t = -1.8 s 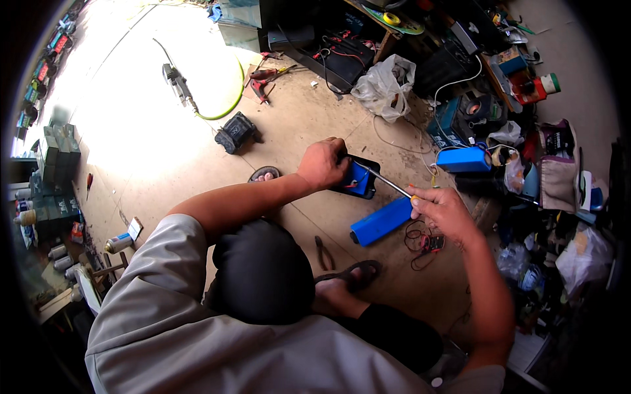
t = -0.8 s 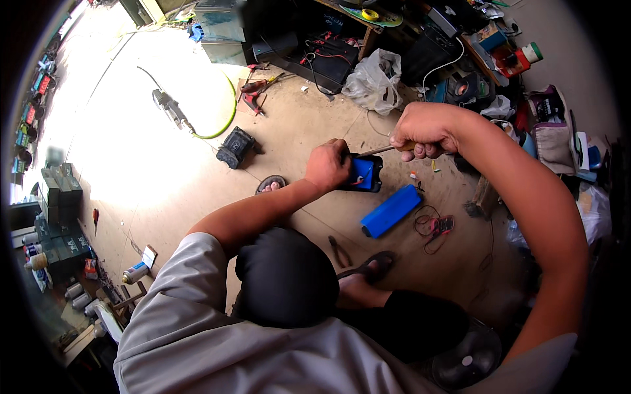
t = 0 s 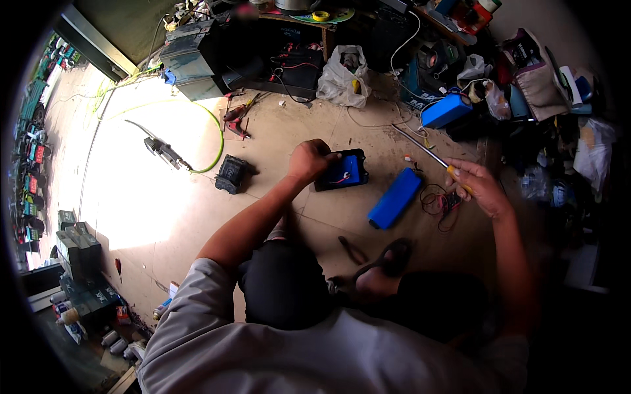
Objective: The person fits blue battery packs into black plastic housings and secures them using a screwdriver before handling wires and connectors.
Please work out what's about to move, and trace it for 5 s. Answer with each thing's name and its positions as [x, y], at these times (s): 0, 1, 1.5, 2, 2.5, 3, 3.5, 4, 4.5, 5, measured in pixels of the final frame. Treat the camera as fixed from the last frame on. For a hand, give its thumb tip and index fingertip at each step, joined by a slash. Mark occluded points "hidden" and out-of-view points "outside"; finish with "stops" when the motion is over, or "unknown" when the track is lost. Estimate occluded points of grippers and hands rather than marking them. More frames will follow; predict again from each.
long screwdriver with yellow handle: [435, 158] [410, 226] [412, 233] stops
left hand: [334, 156]/[325, 156] [313, 172]/[310, 144] [318, 208]/[314, 160] [320, 195]/[317, 159] [319, 199]/[310, 155] [319, 200]/[305, 165] [327, 197]/[319, 161] [324, 198]/[320, 155] [315, 205]/[305, 151] [314, 199]/[309, 153]
right hand: [453, 171]/[443, 162] [413, 218]/[417, 206] [358, 183]/[361, 157] [354, 181]/[348, 144] [354, 184]/[353, 148] [356, 181]/[349, 141] [357, 182]/[349, 145] [356, 180]/[349, 144] [353, 194]/[346, 142] [348, 191]/[345, 146]

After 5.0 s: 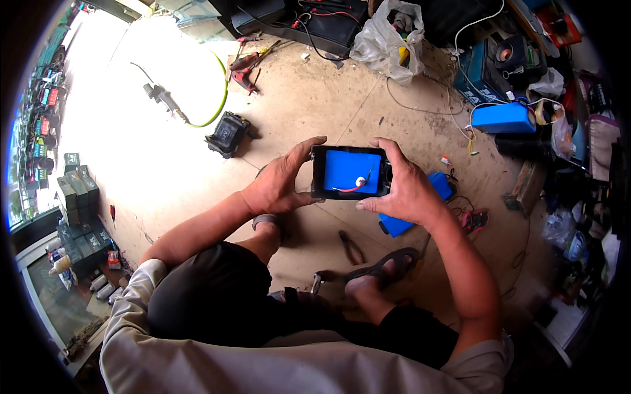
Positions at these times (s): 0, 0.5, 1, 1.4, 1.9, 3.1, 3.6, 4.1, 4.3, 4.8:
long blue battery pack: [416, 205] [416, 205] [416, 205] [416, 205] [416, 205] [397, 190] [434, 228] [484, 378] outside outside
left hand: [317, 200]/[324, 138] [320, 189]/[325, 132] [242, 207]/[248, 145] [295, 354]/[354, 349] [361, 335]/[405, 315] [326, 298]/[349, 274] [375, 307]/[406, 273] [535, 350]/[546, 266] [514, 360]/[542, 277] [495, 364]/[523, 294]
right hand: [363, 203]/[377, 141] [353, 204]/[377, 144] [443, 270]/[465, 227] [441, 282]/[457, 270] [449, 276]/[467, 261] [388, 182]/[410, 187] [437, 229]/[438, 216] [477, 393]/[568, 323] unknown

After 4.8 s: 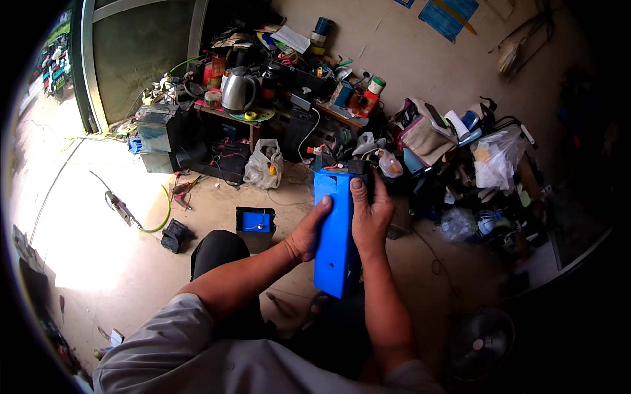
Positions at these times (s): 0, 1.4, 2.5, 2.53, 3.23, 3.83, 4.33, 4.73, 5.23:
long blue battery pack: [338, 231] [319, 212] [303, 183] [303, 182] [297, 178] [303, 180] [303, 182] [304, 184] [306, 194]
small black foam pad: hidden [354, 210] [381, 222] [381, 221] [343, 237] [322, 251] [321, 255] [324, 262] [328, 267]
left hand: [326, 196]/[347, 200] [286, 161]/[335, 176] [268, 154]/[308, 153] [266, 153]/[307, 152] [259, 151]/[289, 148] [269, 150]/[298, 147] [264, 150]/[296, 148] [264, 153]/[298, 152] [270, 158]/[307, 161]
right hand: [356, 179]/[362, 168] [360, 189]/[349, 187] [391, 219]/[379, 208] [390, 218]/[378, 208] [347, 224]/[342, 222] [345, 222]/[319, 232] [331, 236]/[315, 236] [329, 246]/[315, 241] [326, 251]/[317, 241]

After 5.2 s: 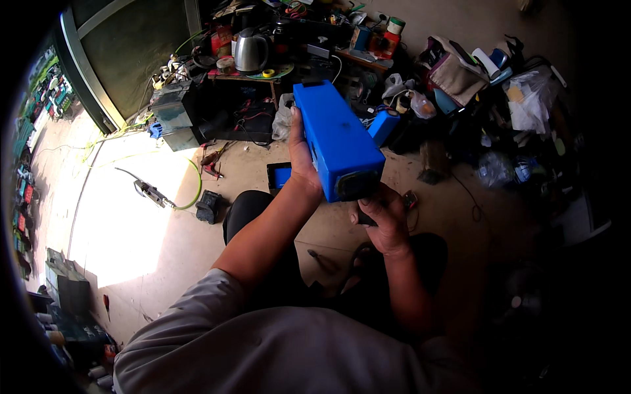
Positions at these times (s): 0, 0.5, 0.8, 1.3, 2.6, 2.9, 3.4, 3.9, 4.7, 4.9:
long blue battery pack: [336, 139] [336, 133] [368, 167] [403, 199] [408, 222] [404, 224] [397, 221] [386, 220] [370, 202] [351, 182]
small black foam pad: [367, 216] [409, 198] [436, 177] [463, 186] [450, 202] [448, 197] [445, 191] [443, 186] [426, 255] [440, 248]
small black foam pad: hidden hidden hidden hidden [439, 181] [442, 179] [447, 176] [450, 173] [433, 242] [446, 233]
left hand: [291, 107]/[332, 104] [300, 105]/[332, 99] [353, 163]/[366, 137] [384, 212]/[402, 176] [395, 223]/[402, 190] [396, 216]/[399, 194] [391, 211]/[395, 194] [378, 199]/[390, 194] [360, 161]/[374, 166] [337, 141]/[354, 142]
right hand: [363, 198]/[353, 188] [412, 179]/[405, 169] [430, 164]/[434, 133] [411, 199]/[451, 147] [427, 184]/[444, 164] [424, 178]/[440, 160] [419, 169]/[430, 158] [468, 170]/[448, 164] [448, 238]/[430, 234] [462, 233]/[444, 232]

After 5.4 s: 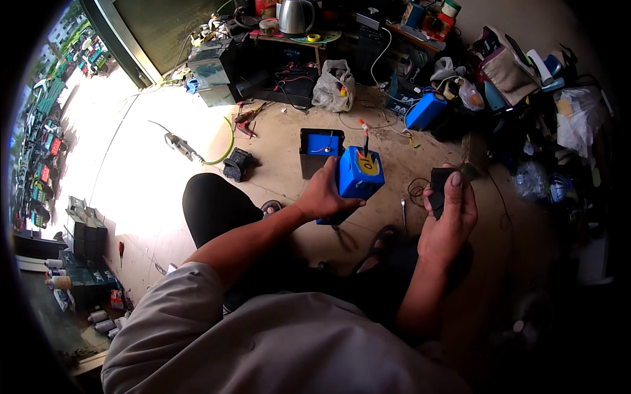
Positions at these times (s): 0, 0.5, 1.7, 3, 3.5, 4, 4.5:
long blue battery pack: [352, 182] [306, 225] [313, 203] stops
small black foam pad: [437, 200] [420, 218] [413, 204] hidden [329, 205] stops
small black foam pad: [442, 180] [421, 205] [406, 193] [284, 97] [300, 98] [310, 104] [319, 130]
left hand: [363, 203]/[343, 162] [312, 235]/[317, 216] [401, 191]/[407, 190] [279, 106]/[274, 92] [292, 108]/[292, 95] [298, 116]/[298, 104] [284, 100]/[278, 85]
right hand: [458, 175]/[444, 169] [432, 198]/[424, 199] [416, 187]/[414, 191] [331, 211]/[337, 212] [320, 150]/[324, 149] [313, 106]/[317, 98] [322, 137]/[323, 123]

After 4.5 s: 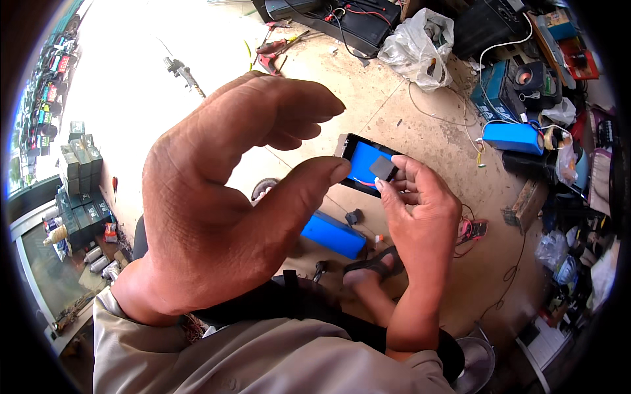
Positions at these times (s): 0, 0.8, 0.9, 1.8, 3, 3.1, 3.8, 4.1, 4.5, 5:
left hand: [328, 171]/[325, 107] [306, 198]/[301, 139] [311, 202]/[305, 142] [312, 219]/[314, 161] [312, 229]/[313, 168] [315, 229]/[316, 168] [328, 196]/[319, 139] [349, 184]/[342, 135] [355, 173]/[345, 117] [356, 184]/[340, 108]
right hand: [383, 186]/[397, 161] [353, 175]/[355, 158] [353, 173]/[355, 155] [351, 169]/[361, 154] [348, 174]/[354, 163] [349, 173]/[354, 163] [387, 158]/[392, 149] [382, 224]/[390, 221] [351, 243]/[363, 234] [340, 246]/[356, 222]

